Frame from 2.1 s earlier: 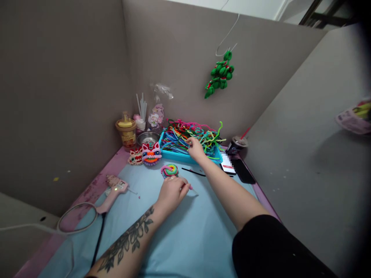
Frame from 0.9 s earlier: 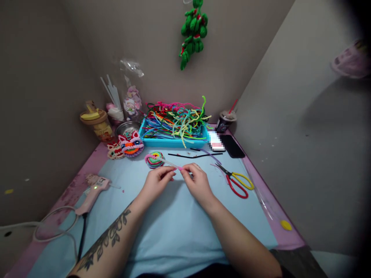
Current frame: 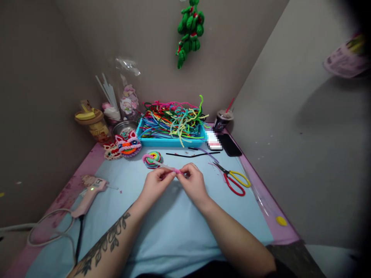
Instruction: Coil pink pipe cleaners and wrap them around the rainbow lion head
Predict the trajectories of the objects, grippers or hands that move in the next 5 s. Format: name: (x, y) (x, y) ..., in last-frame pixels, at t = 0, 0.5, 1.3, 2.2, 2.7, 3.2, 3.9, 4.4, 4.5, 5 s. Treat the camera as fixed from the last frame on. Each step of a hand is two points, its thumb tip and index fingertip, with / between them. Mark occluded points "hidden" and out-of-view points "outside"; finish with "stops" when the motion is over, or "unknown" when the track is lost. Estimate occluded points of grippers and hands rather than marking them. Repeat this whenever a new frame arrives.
right hand: (178, 172)/(181, 176) (174, 176)/(176, 171) (179, 170)/(179, 175) (179, 172)/(179, 173) (178, 173)/(179, 173) (174, 175)/(177, 169) (180, 168)/(178, 175) (180, 169)/(180, 172) stops

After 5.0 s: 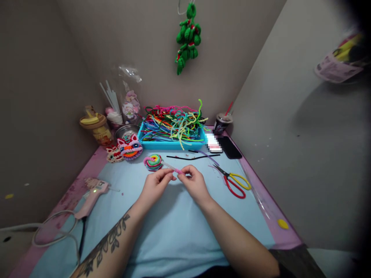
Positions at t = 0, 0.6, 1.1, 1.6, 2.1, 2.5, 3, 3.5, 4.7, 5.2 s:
left hand: (173, 174)/(176, 172) (177, 176)/(177, 176) (172, 175)/(174, 177) (171, 173)/(174, 171) (174, 175)/(177, 172) (174, 176)/(179, 178) (176, 176)/(180, 182) (173, 174)/(175, 181) (171, 173)/(173, 179) (169, 171)/(175, 177)
right hand: (179, 174)/(181, 174) (178, 175)/(182, 177) (175, 178)/(173, 175) (179, 172)/(179, 178) stops

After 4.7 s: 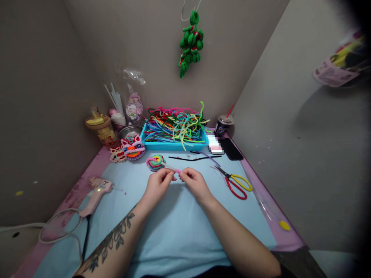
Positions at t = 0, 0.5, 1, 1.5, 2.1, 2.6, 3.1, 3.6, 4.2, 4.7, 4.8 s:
left hand: (174, 173)/(175, 179) (172, 171)/(177, 177) (178, 174)/(179, 180) (176, 172)/(173, 183) (174, 172)/(173, 179) (176, 174)/(175, 172) (177, 174)/(175, 175) (165, 165)/(166, 165) (173, 170)/(173, 170) (174, 172)/(173, 172) (175, 173)/(175, 172)
right hand: (180, 173)/(181, 179) (180, 175)/(182, 178) (184, 175)/(184, 179) (186, 174)/(185, 182) (179, 178)/(176, 173) (181, 176)/(177, 177) (181, 177)/(177, 178) (181, 176)/(177, 170) (181, 177)/(177, 178) (178, 177)/(175, 171) (178, 176)/(174, 176)

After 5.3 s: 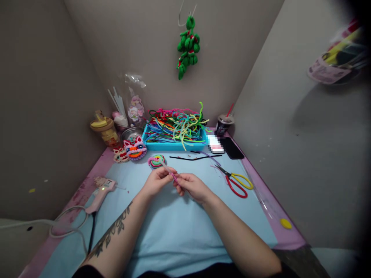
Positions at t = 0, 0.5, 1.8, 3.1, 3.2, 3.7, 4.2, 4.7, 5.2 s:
right hand: (175, 179)/(174, 186) (178, 176)/(176, 179) (175, 177)/(177, 186) (176, 178)/(178, 183) (177, 177)/(178, 183) (175, 175)/(174, 181) (175, 177)/(179, 183) (176, 177)/(178, 182) (175, 176)/(174, 177)

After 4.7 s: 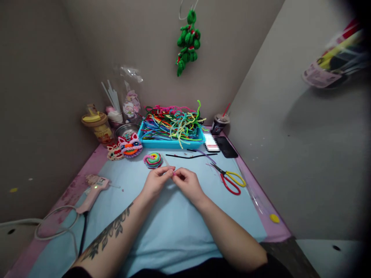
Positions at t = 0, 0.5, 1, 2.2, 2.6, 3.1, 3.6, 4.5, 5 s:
pink pipe cleaner: (173, 173) (171, 171) (170, 173) (169, 168) (166, 168) (165, 167) (158, 163) (163, 163) (167, 167)
thin translucent white stick: (171, 168) (169, 169) (174, 178) (170, 169) (168, 169) (165, 167) (169, 170) (185, 172) (194, 172)
left hand: (174, 171)/(175, 170) (172, 168)/(172, 168) (168, 166)/(171, 167) (172, 168)/(172, 166) (169, 166)/(166, 163) (161, 162)/(159, 158) (164, 163)/(162, 161) (167, 167)/(166, 164) (168, 171)/(167, 167)
right hand: (173, 175)/(175, 180) (172, 174)/(171, 175) (173, 174)/(168, 181) (173, 174)/(170, 174) (173, 176)/(172, 174) (174, 176)/(173, 176) (174, 176)/(175, 177) (180, 169)/(177, 165) unknown

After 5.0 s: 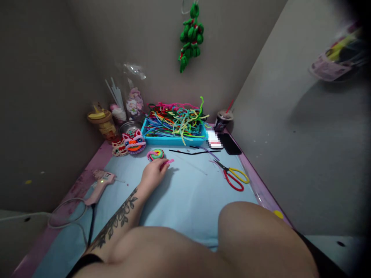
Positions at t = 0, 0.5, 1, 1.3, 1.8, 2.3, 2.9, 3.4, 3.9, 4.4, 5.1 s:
pink pipe cleaner: (169, 162) (170, 163) (175, 165) (176, 163) (175, 164) (174, 162) (172, 166) (174, 165) (172, 167) (172, 164) (173, 155)

